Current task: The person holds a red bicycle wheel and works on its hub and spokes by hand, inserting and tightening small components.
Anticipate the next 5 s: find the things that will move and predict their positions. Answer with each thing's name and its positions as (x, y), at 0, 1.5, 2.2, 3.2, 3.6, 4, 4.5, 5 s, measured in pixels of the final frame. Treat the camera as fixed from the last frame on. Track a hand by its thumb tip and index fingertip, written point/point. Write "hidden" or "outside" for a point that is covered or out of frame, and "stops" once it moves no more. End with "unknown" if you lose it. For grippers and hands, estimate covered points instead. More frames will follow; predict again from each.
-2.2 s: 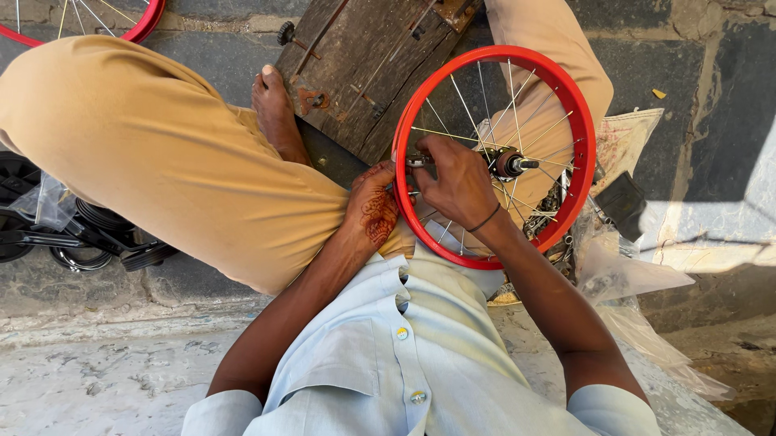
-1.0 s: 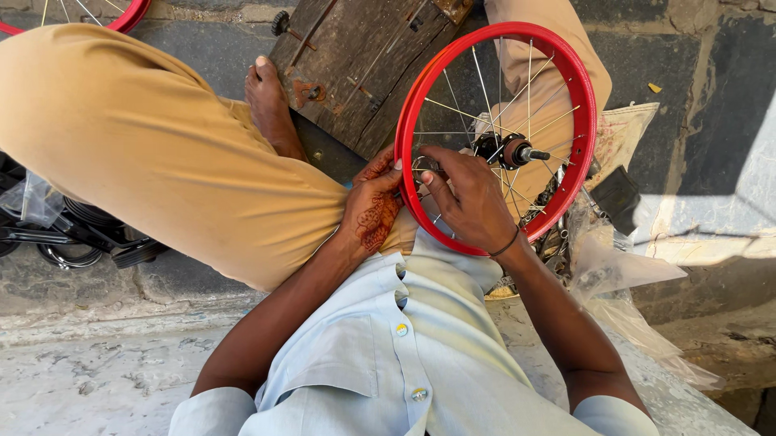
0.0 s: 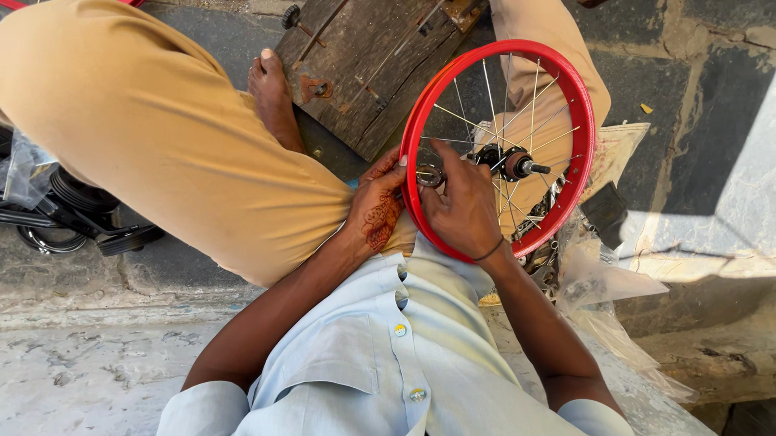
round metal spoke wrench: (429, 176) (487, 134) (436, 164) (431, 163) stops
left hand: (406, 161)/(414, 143) (402, 175)/(399, 142) (403, 160)/(406, 132) (406, 158)/(415, 161) stops
right hand: (432, 189)/(439, 148) (478, 144)/(491, 138) (432, 175)/(440, 156) (431, 167)/(438, 158) (432, 173)/(436, 158) (424, 176)/(430, 148) stops

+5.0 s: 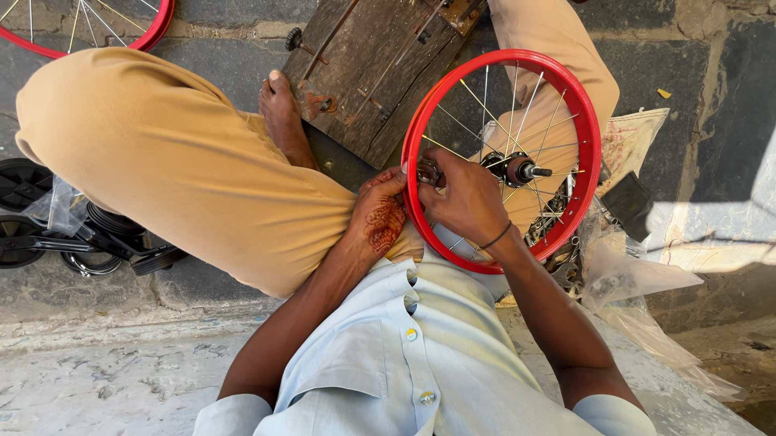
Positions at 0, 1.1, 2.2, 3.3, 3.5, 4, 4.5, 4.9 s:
red spoked bicycle wheel: (504, 165) (505, 162) (499, 154) (495, 166) (495, 163) (500, 157) (496, 163) (497, 144)
round metal spoke wrench: (427, 171) (428, 166) (443, 166) (426, 178) (428, 174) (429, 169) (424, 176) (445, 157)
left hand: (404, 167)/(415, 169) (402, 168)/(411, 167) (407, 167)/(403, 139) (401, 163)/(405, 137) (405, 165)/(412, 139) (403, 168)/(405, 139) (408, 169)/(407, 138) (398, 180)/(395, 147)
right hand: (423, 181)/(429, 153) (422, 179)/(432, 157) (440, 183)/(448, 161) (432, 187)/(434, 157) (428, 182)/(430, 164) (433, 187)/(432, 161) (417, 180)/(425, 165) (437, 173)/(452, 158)

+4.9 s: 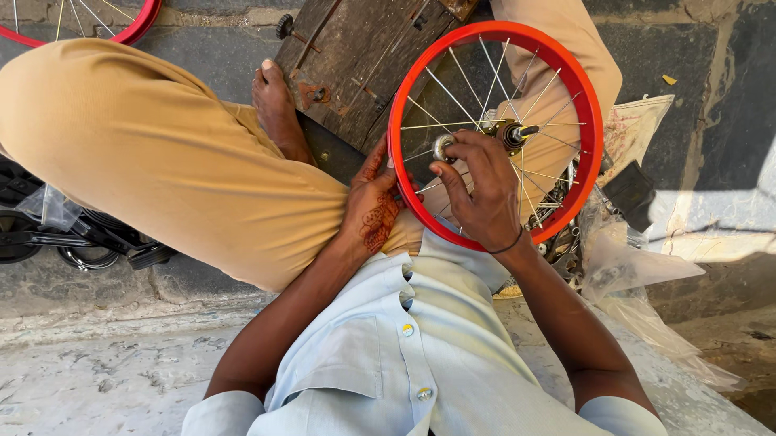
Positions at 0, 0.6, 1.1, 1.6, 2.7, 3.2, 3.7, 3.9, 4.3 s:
red spoked bicycle wheel: (498, 136) (505, 145) (505, 146) (501, 144) (497, 154) (497, 157) (498, 160) (498, 157) (506, 149)
round metal spoke wrench: (445, 148) (427, 164) (427, 161) (423, 148) (417, 153) (419, 153) (419, 156) (417, 154) (431, 142)
left hand: (397, 172)/(394, 138) (402, 157)/(403, 127) (406, 161)/(408, 138) (394, 153)/(412, 158) (392, 151)/(407, 153) (395, 154)/(406, 154) (396, 155)/(407, 155) (395, 156)/(406, 153) (407, 173)/(410, 145)
right hand: (436, 164)/(453, 149) (426, 168)/(425, 150) (429, 171)/(432, 159) (421, 169)/(418, 133) (420, 159)/(424, 140) (419, 163)/(423, 141) (418, 165)/(426, 149) (418, 170)/(427, 152) (424, 149)/(431, 139)

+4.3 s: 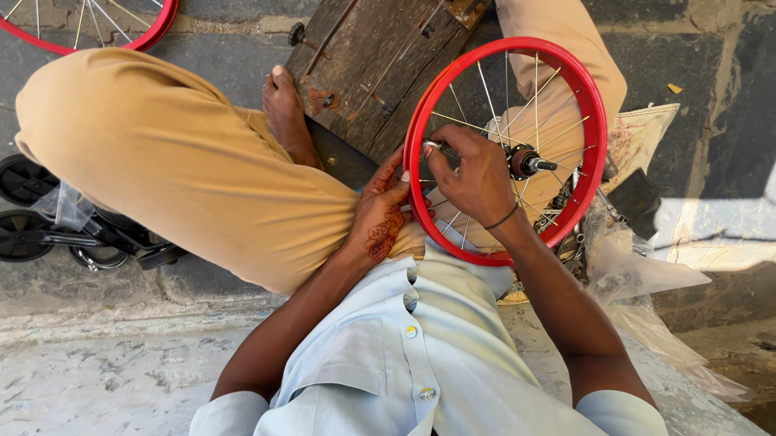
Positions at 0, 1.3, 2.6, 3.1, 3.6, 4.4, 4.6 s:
red spoked bicycle wheel: (508, 154) (501, 164) (495, 143) (509, 148) (507, 160) (515, 161) (516, 161)
round metal spoke wrench: (433, 148) (434, 186) (488, 148) (442, 174) (431, 181) (437, 177) (439, 175)
left hand: (410, 178)/(412, 151) (414, 173)/(417, 146) (392, 162)/(395, 141) (406, 168)/(404, 137) (411, 169)/(418, 164) (415, 172)/(426, 174) (417, 170)/(429, 176)
right hand: (426, 154)/(433, 144) (438, 197)/(444, 155) (476, 159)/(494, 152) (438, 187)/(449, 163) (437, 182)/(436, 158) (436, 192)/(440, 156) (442, 194)/(442, 156)

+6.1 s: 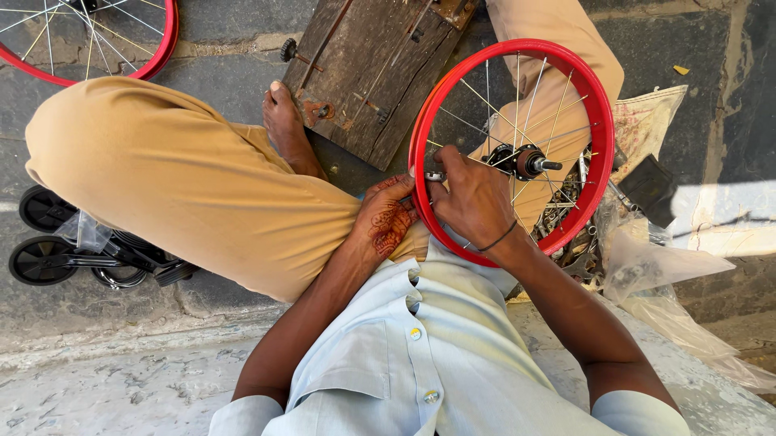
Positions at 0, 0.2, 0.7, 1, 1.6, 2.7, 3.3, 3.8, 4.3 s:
round metal spoke wrench: (435, 176) (433, 173) (433, 173) (433, 177) (430, 174) (427, 174) (428, 176) (436, 159) (448, 162)
left hand: (412, 173)/(421, 177) (409, 175)/(419, 174) (408, 177)/(417, 174) (409, 175)/(420, 178) (408, 175)/(415, 175) (406, 173)/(419, 171) (404, 175)/(415, 171) (413, 185)/(411, 148) (407, 170)/(407, 143)
right hand: (433, 184)/(444, 165) (437, 191)/(437, 159) (437, 191)/(434, 166) (431, 185)/(437, 159) (435, 189)/(433, 157) (428, 185)/(437, 161) (425, 190)/(432, 168) (433, 163)/(438, 156) (446, 178)/(454, 159)

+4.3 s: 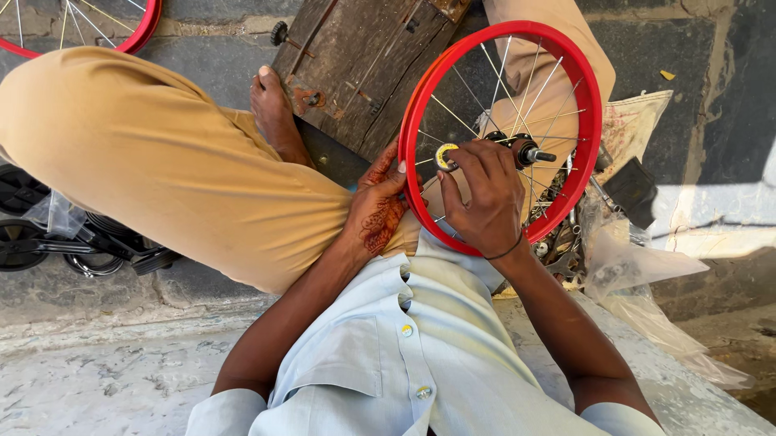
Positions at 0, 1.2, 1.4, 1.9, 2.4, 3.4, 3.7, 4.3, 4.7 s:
red spoked bicycle wheel: (503, 142) (508, 148) (504, 152) (507, 154) (503, 145) (504, 147) (503, 148) (509, 153) (509, 158)
round metal spoke wrench: (447, 156) (430, 165) (429, 169) (431, 167) (443, 170) (420, 155) (421, 155) (428, 157) (428, 165)
left hand: (405, 164)/(406, 136) (408, 172)/(411, 140) (408, 170)/(410, 139) (407, 166)/(410, 138) (403, 164)/(401, 136) (399, 162)/(412, 162) stops
right hand: (445, 172)/(454, 153) (432, 187)/(434, 163) (432, 176)/(433, 159) (427, 172)/(433, 159) (436, 183)/(450, 167) (422, 170)/(433, 145) (424, 178)/(424, 142) stops

